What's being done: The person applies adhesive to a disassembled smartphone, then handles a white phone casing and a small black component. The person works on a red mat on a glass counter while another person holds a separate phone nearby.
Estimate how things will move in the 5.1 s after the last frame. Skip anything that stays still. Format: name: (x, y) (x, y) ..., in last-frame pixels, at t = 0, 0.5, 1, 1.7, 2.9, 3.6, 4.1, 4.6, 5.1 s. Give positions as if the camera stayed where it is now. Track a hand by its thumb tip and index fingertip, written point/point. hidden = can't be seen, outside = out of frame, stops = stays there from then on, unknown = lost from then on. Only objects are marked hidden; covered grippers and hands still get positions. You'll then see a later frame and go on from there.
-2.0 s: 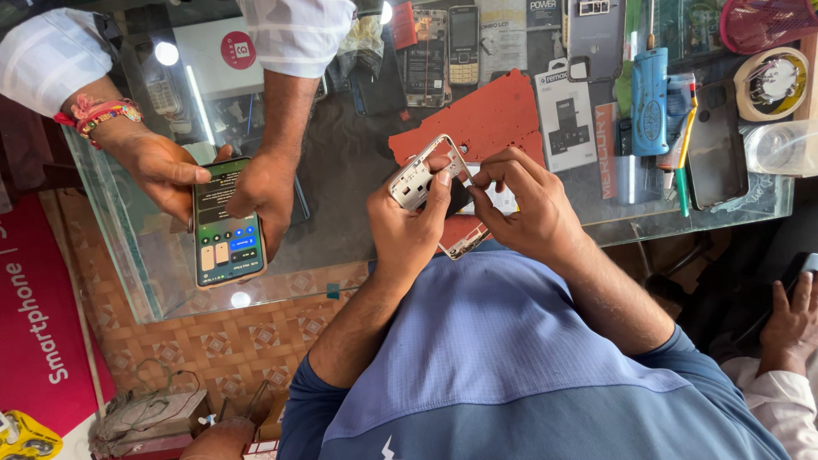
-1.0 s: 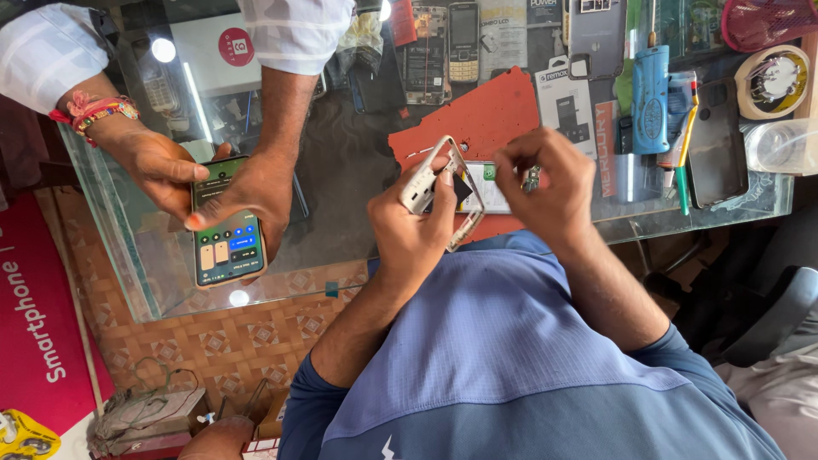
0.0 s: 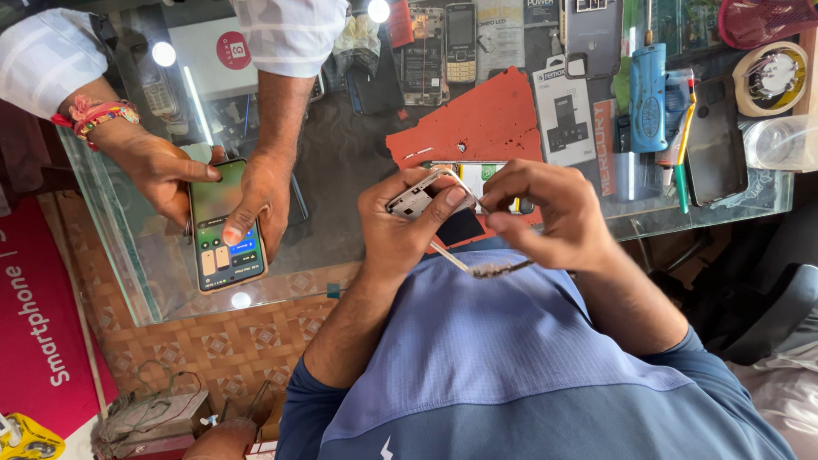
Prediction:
white phone casing frame: (460, 222) (469, 238) (466, 228) (483, 217) (483, 203) (497, 206) (506, 216) (498, 219) (501, 213)
left hand: (458, 194)/(452, 181) (475, 214)/(469, 198) (478, 191)/(468, 176) (483, 190)/(486, 165) (463, 176)/(453, 134) (479, 184)/(482, 142) (466, 186)/(467, 151) (459, 185)/(462, 151) (455, 178)/(459, 143)
right hand: (493, 212)/(492, 200) (500, 221)/(499, 223) (498, 201)/(498, 185) (501, 173)/(504, 164) (490, 167)/(492, 157) (496, 186)/(503, 168) (500, 188)/(505, 179) (506, 188)/(510, 179) (531, 158)/(532, 159)

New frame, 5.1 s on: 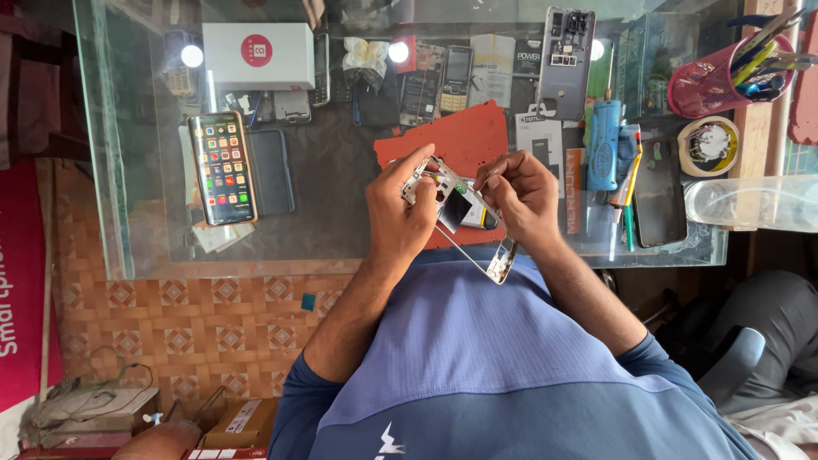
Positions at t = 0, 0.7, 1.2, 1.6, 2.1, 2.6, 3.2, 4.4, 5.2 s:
white phone casing frame: (461, 218) (462, 222) (462, 219) (481, 174) (491, 175) (494, 183) (486, 187) (465, 176) (464, 186)
left hand: (423, 178)/(430, 147) (428, 181)/(437, 150) (436, 172)/(439, 144) (397, 23)/(367, 0) (353, 17)/(329, 12) (417, 144)/(388, 79) (480, 285)/(434, 264) (476, 195)/(468, 181) (473, 194)/(470, 180)
right hand: (493, 175)/(494, 175) (478, 177)/(478, 175) (478, 178)/(479, 175) (504, 155)/(508, 154) (509, 158)/(514, 158) (519, 165)/(521, 162) (515, 169)/(517, 166) (512, 161)/(512, 159) (479, 187)/(490, 170)

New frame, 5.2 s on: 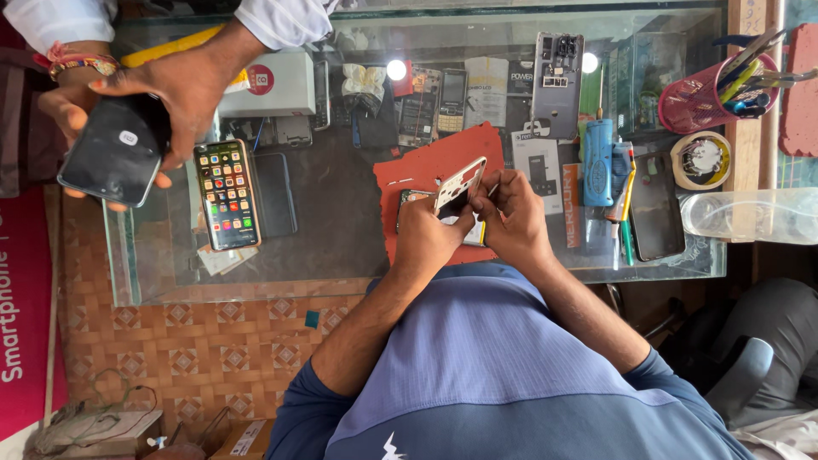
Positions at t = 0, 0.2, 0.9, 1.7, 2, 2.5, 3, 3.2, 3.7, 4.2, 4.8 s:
white phone casing frame: (463, 199) (465, 198) (443, 190) (473, 172) (479, 153) (454, 135) (480, 142) (480, 122) (450, 127) (453, 145) (463, 147)
disassembled smartphone with exposed battery: (449, 218) (449, 218) (449, 218) (449, 218) (445, 217) (445, 220) (464, 243) stops
red work mat: (444, 199) (444, 199) (444, 199) (444, 199) (443, 201) (441, 205) (458, 217) stops
left hand: (472, 208)/(468, 194) (474, 204)/(469, 195) (461, 193)/(455, 191) (436, 186)/(429, 163) (435, 220)/(404, 163) (432, 244)/(421, 179) (452, 258)/(431, 191) (404, 206)/(391, 176) (421, 191)/(419, 184) (414, 196)/(420, 188) (425, 124)/(406, 97)
right hand: (477, 200)/(487, 184) (480, 196)/(492, 179) (500, 186)/(505, 182) (505, 181)/(497, 180) (509, 151)/(504, 150) (482, 122)/(480, 117) (513, 133)/(514, 136) (513, 118)/(511, 123) (479, 111)/(479, 108) (469, 174)/(463, 162) (473, 179)/(479, 175)

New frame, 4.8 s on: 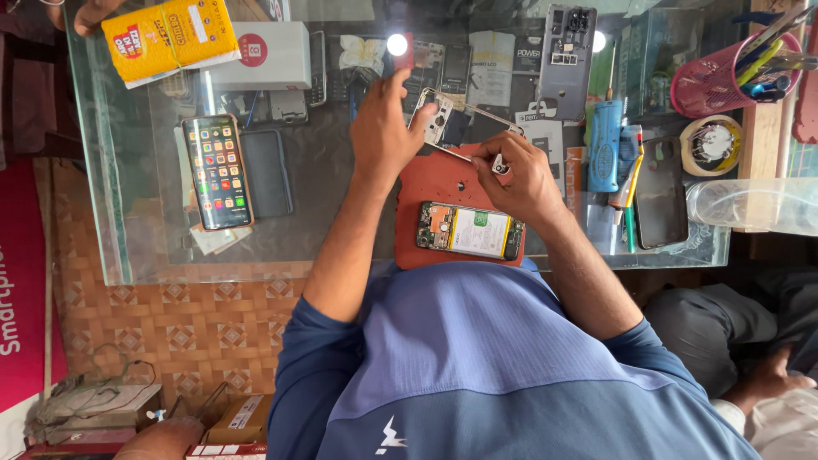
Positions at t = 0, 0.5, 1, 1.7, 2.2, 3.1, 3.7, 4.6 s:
white phone casing frame: (468, 130) (470, 129) (464, 160) (498, 217) (498, 219) (503, 227) stops
left hand: (430, 106)/(410, 76) (432, 99)/(423, 95) (411, 134)/(420, 138) (456, 183)/(461, 181) (460, 184)/(467, 184) (475, 205)/(480, 199) (470, 189)/(474, 186) (468, 186)/(472, 188)
right hand: (477, 164)/(484, 160) (501, 148)/(494, 148) (523, 162)/(518, 155) (487, 190)/(491, 180) (491, 192)/(495, 183) (492, 200)/(502, 185) (498, 199)/(497, 184) (499, 197)/(507, 190)

